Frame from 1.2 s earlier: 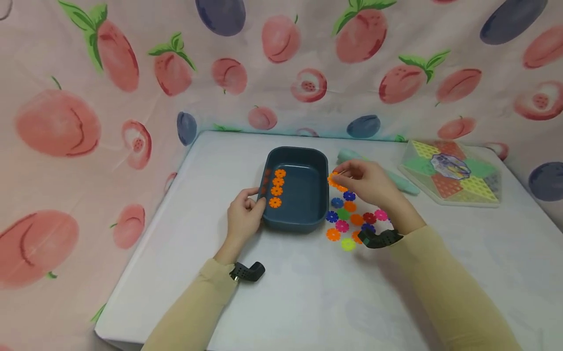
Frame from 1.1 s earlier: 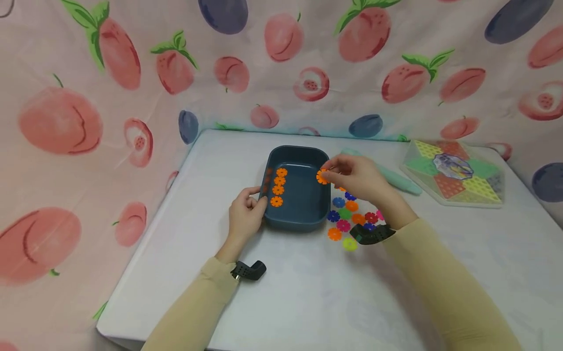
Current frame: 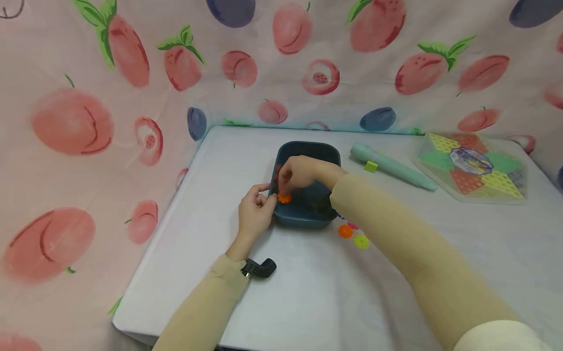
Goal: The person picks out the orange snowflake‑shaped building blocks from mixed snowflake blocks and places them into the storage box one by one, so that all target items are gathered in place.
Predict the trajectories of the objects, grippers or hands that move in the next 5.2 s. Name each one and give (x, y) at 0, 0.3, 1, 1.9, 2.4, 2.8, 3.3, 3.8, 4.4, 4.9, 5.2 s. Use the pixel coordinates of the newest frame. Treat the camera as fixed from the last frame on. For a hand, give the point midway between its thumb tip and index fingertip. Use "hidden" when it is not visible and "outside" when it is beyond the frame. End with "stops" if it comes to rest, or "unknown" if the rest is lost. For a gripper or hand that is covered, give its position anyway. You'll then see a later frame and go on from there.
orange snowflake block: (284, 197) (282, 207) (286, 210) stops
orange snowflake block: (355, 183) (355, 183) (355, 183) (355, 183) (355, 183) (355, 182) (357, 181) (357, 180) (361, 173) (332, 145) (313, 153)
right hand: (284, 192) (281, 200) (280, 195) (358, 175) (366, 174) (359, 179) (359, 182) (359, 181) (359, 174) (333, 144) (315, 151)

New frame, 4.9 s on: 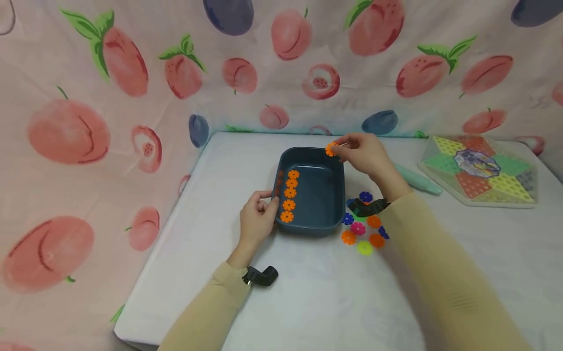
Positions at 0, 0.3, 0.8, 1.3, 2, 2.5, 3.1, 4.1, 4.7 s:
orange snowflake block: (332, 149) (313, 158) (303, 167) (304, 172) stops
right hand: (334, 148) (315, 155) (308, 166) (312, 170) (310, 170) (326, 150) (360, 171) (368, 206) (369, 207)

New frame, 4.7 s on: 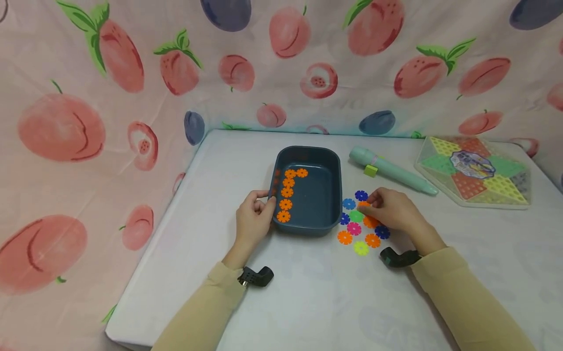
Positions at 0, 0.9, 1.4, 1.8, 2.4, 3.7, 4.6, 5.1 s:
orange snowflake block: (364, 206) (369, 206) (350, 177) (336, 170) (309, 171) (300, 183) stops
right hand: (366, 207) (368, 204) (352, 175) (337, 166) (310, 167) (304, 181) (350, 169) (368, 208)

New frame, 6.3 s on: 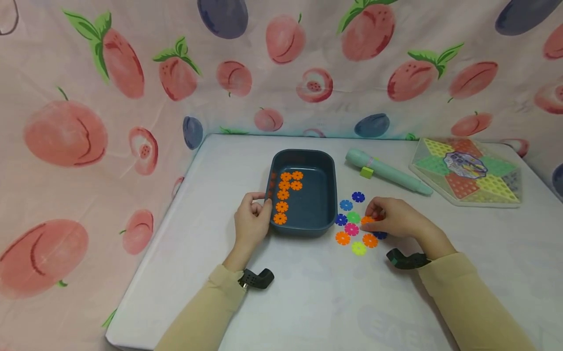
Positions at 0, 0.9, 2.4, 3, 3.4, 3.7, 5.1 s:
orange snowflake block: (367, 221) (370, 218) (297, 185) (295, 195) stops
right hand: (365, 222) (366, 221) (300, 181) (298, 192) (298, 192) (298, 191) (370, 235)

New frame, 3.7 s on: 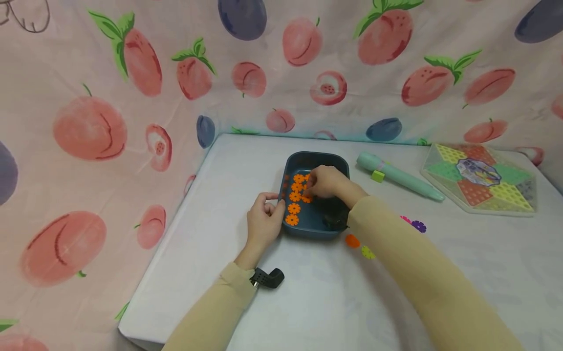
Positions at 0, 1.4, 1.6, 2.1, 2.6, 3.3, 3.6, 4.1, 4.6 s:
orange snowflake block: hidden (379, 243) (379, 243) (380, 241) (379, 241) (382, 241) (374, 223) (320, 190) (310, 181)
right hand: (309, 192) (381, 238) (381, 240) (381, 241) (381, 241) (383, 241) (374, 221) (322, 189) (308, 187)

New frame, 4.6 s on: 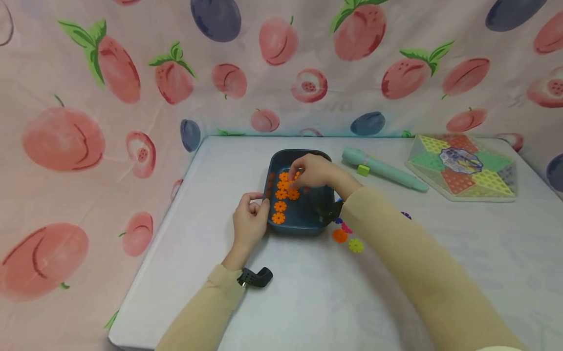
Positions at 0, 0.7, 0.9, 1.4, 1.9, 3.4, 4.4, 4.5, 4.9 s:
orange snowflake block: (294, 179) (292, 205) stops
right hand: (292, 186) (294, 202) (294, 201) (294, 201) (295, 202) (343, 233) stops

